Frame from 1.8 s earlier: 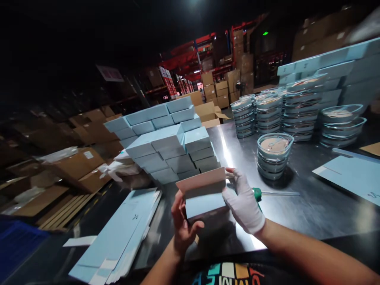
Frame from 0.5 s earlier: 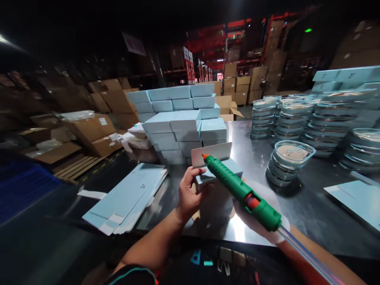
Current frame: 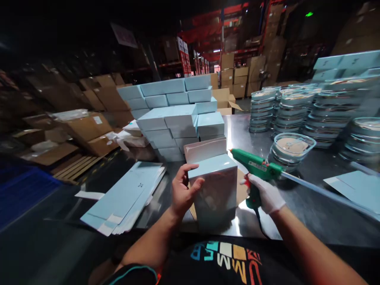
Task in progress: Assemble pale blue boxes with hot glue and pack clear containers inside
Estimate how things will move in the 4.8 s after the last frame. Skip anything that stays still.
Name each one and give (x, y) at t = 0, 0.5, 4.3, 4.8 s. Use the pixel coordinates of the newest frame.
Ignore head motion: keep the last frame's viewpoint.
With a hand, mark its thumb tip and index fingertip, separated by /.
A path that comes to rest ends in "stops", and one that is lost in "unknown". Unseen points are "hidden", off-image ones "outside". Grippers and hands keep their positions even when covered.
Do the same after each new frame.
green hot glue gun: (255, 168) (253, 202) (261, 181) hidden
pale blue box: (213, 188) (222, 194) (207, 189) (206, 187)
left hand: (204, 178)/(197, 168) (209, 182)/(205, 170) (199, 187)/(193, 178) (206, 190)/(198, 179)

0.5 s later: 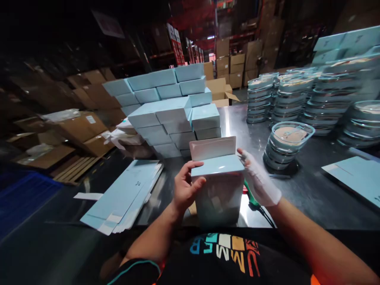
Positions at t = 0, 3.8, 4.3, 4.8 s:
green hot glue gun: (251, 196) (259, 173) hidden hidden
pale blue box: (218, 188) (203, 184) (203, 182) (207, 185)
left hand: (204, 177)/(200, 165) (195, 183)/(189, 173) (203, 185)/(195, 175) (197, 184)/(193, 172)

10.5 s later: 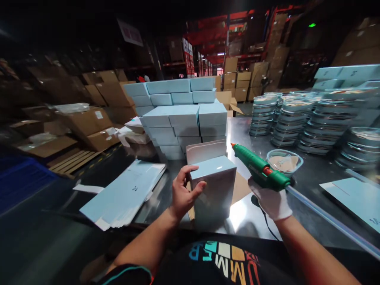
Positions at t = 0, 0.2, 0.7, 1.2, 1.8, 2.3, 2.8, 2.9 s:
green hot glue gun: (259, 169) (248, 183) (246, 190) (252, 212) stops
pale blue box: (212, 188) (210, 184) (210, 195) (221, 197) (218, 201) (202, 116) (259, 157) (258, 160)
clear container with tan insert: (284, 162) (284, 162) (284, 162) (284, 162) (284, 162) (283, 164) (289, 169) (289, 169)
left hand: (205, 181)/(197, 170) (210, 184)/(200, 172) (197, 175)/(191, 166) (211, 189)/(207, 178) (214, 195)/(215, 187) (185, 156)/(165, 131) (240, 174)/(245, 174) (240, 174)/(244, 174)
right hand: (243, 177)/(246, 181) (238, 188)/(245, 195) (249, 177)/(245, 193) (232, 171)/(228, 163) (235, 195)/(229, 182) (272, 168)/(276, 167) unknown

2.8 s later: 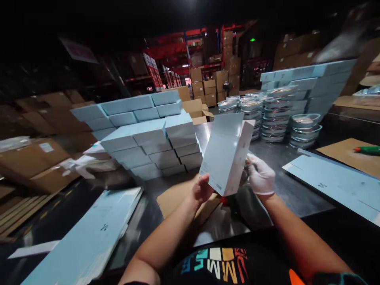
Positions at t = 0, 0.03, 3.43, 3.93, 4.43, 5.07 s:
green hot glue gun: (232, 203) (232, 203) hidden (229, 183) stops
pale blue box: (226, 154) (225, 158) (187, 202) (192, 200) (187, 205) (195, 193)
left hand: (212, 175)/(218, 173) (212, 175)/(217, 174) (174, 199)/(168, 190) (181, 205)/(176, 192) (178, 212)/(179, 199) (181, 212)/(179, 195)

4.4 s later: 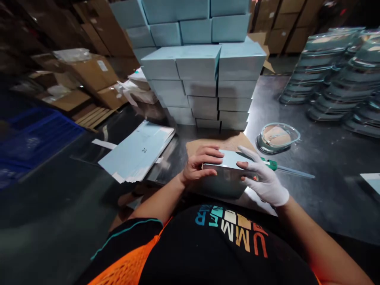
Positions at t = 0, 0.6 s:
pale blue box: (226, 173) (233, 161)
left hand: (216, 176)/(220, 163) (215, 173)/(213, 155)
right hand: (240, 176)/(237, 166) (246, 158)/(247, 147)

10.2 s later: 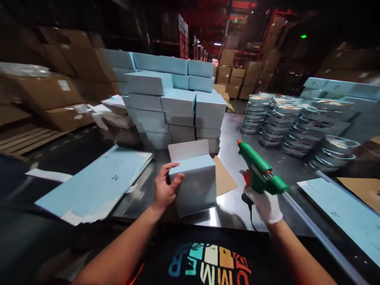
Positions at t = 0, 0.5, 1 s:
green hot glue gun: (259, 169) (214, 181) (231, 182)
left hand: (182, 171)/(177, 165) (199, 184)/(192, 173) (192, 175)/(185, 168)
right hand: (246, 184)/(244, 175) (216, 195)/(220, 197) (233, 171)/(230, 183)

